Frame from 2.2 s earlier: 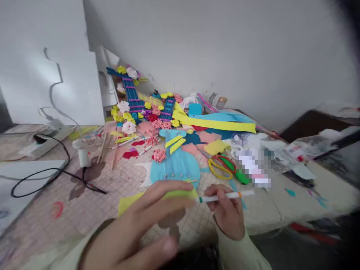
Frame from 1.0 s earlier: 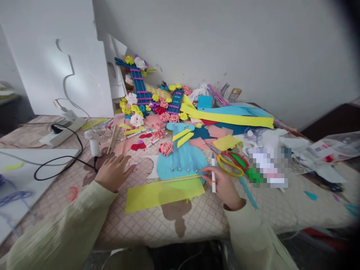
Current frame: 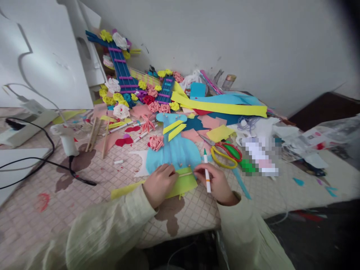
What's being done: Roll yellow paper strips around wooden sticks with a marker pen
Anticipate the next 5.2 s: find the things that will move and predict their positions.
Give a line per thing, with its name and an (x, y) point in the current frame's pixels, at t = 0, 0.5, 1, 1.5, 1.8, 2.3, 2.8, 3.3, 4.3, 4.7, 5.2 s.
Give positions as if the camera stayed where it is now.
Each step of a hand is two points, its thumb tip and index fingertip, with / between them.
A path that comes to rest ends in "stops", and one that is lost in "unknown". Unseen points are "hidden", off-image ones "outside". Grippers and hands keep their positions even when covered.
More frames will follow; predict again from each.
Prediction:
white marker with green tip: (207, 171) (203, 170) (208, 168) (218, 148) (203, 147) (205, 149) (209, 148) (209, 149) (205, 152) (205, 152) (205, 155)
thin wooden stick: (178, 175) (174, 175) (173, 176) (172, 176) (172, 174) stops
left hand: (177, 178)/(176, 182) (172, 179)/(175, 181) (169, 181)/(171, 185) (168, 182)/(170, 186) (167, 180)/(170, 186) (170, 178)/(172, 183) stops
right hand: (197, 173)/(196, 171) (194, 173)/(192, 171) (198, 169)/(196, 167) (219, 139)/(202, 142) (201, 143)/(196, 145) (199, 148)/(201, 150) (202, 147)/(205, 151) (201, 148)/(204, 152) (197, 151)/(200, 154) (196, 151)/(199, 154) (197, 155)/(198, 157)

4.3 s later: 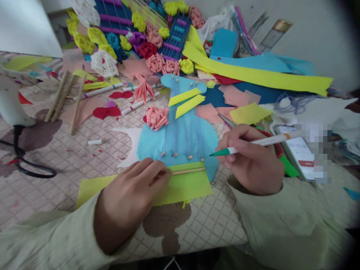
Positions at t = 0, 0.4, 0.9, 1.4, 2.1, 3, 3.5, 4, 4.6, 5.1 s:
white marker with green tip: (256, 145) (255, 146) (256, 153) (236, 165) (224, 168) (265, 149) (223, 165) (218, 165) (246, 158) (220, 170)
left hand: (165, 181)/(168, 187) (166, 180)/(168, 186) (167, 180)/(171, 185) (167, 179)/(170, 184) (165, 189)/(170, 179) (171, 201)/(174, 179) (169, 199)/(174, 179) (166, 200)/(173, 180) (163, 197)/(171, 181) (163, 197)/(170, 179)
right hand: (233, 141)/(239, 147) (232, 141)/(236, 148) (231, 149)/(233, 154) (202, 165)/(205, 168) (191, 165)/(194, 168) (245, 137)/(245, 146) (197, 160)/(198, 165) (191, 161)/(192, 166) (218, 153)/(220, 156) (187, 173)/(190, 174)

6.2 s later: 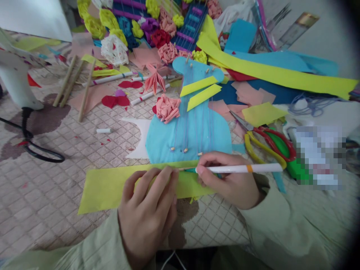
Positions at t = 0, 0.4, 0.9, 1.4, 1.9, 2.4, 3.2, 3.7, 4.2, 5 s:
white marker with green tip: (233, 170) (308, 153) (321, 152) (309, 156) (328, 156) (345, 136) (243, 200) (237, 197) (232, 193) (235, 195)
wide yellow paper strip: (147, 184) (147, 184) (147, 184) (147, 184) (147, 184) (147, 184) (153, 185) (151, 184) (155, 183) (149, 185)
right hand: (198, 169)/(199, 173) (267, 142)/(268, 146) (283, 133)/(284, 141) (264, 140)/(265, 149) (286, 139)/(292, 145) (313, 115)/(320, 121) (227, 178)/(218, 165) (227, 174)/(214, 170) (222, 173)/(212, 168) (225, 172)/(212, 170)

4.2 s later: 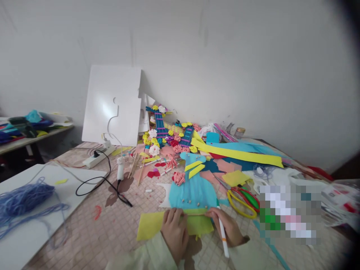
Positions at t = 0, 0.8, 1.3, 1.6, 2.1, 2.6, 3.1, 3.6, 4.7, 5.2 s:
white marker with green tip: (222, 231) (222, 230) (225, 224) (232, 169) (238, 166) (244, 162) (218, 213) (228, 244) (226, 228) (225, 226)
pink paper rectangle: (224, 166) (224, 166) (224, 166) (223, 164) (225, 163) (227, 161) (201, 231) (201, 235) (201, 230) (201, 229)
left hand: (184, 227)/(190, 219) (184, 214)/(186, 219) (183, 212)/(187, 215) (183, 212)/(187, 215) (183, 213)/(186, 216) (185, 212)/(188, 214) stops
right hand: (213, 215)/(208, 213) (213, 214)/(207, 213) (216, 205)/(211, 206) (226, 166)/(227, 165) unknown

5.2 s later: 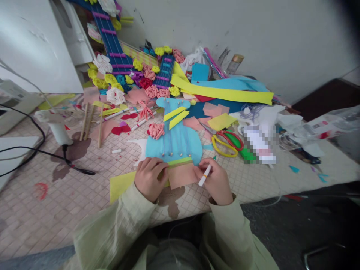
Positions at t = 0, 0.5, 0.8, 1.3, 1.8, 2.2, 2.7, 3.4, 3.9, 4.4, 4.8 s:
white marker with green tip: (207, 172) (201, 174) (202, 175) (201, 172) (194, 171) (202, 170) (194, 168) (206, 169) (200, 166) stops
left hand: (166, 167)/(169, 168) (166, 167)/(168, 167) (165, 167)/(169, 167) (166, 167)/(168, 167) (166, 167)/(168, 167) (166, 167)/(168, 167) (165, 167)/(168, 168) (165, 167)/(168, 167) (165, 167)/(168, 167) (161, 170)/(166, 168) (159, 171)/(164, 170)
right hand: (196, 169)/(200, 167) (192, 168)/(192, 164) (191, 169)/(191, 164) (188, 170)/(189, 162) (183, 172)/(182, 162) (190, 167)/(190, 161) (187, 163)/(184, 162) (195, 166)/(195, 162) (192, 163)/(190, 161) (189, 162)/(187, 161) (189, 163)/(187, 161)

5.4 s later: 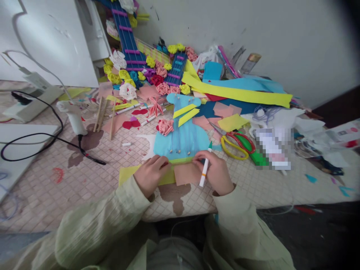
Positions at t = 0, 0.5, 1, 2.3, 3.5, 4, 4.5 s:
white marker with green tip: (206, 165) (240, 145) (204, 151) (198, 159) (231, 179) (245, 103) (229, 135)
thin wooden stick: (177, 164) (177, 163) (174, 163) (171, 164) (178, 158) (177, 155) (178, 152)
wide yellow paper strip: (163, 175) (163, 175) (163, 175) (163, 175) (170, 171) stops
pink paper rectangle: (188, 173) (188, 173) (188, 173) (188, 173) (204, 169) (230, 108) (241, 103)
left hand: (167, 167)/(171, 168) (168, 168)/(171, 167) (167, 167)/(171, 167) (167, 166)/(172, 167) (160, 162)/(172, 160) (159, 158)/(171, 157) (161, 157)/(170, 155)
right hand: (196, 161)/(194, 159) (230, 133)/(211, 133) (186, 156)/(188, 157) (181, 163)/(182, 165) (217, 169)/(219, 168) (243, 98)/(245, 98) (211, 128)/(206, 126)

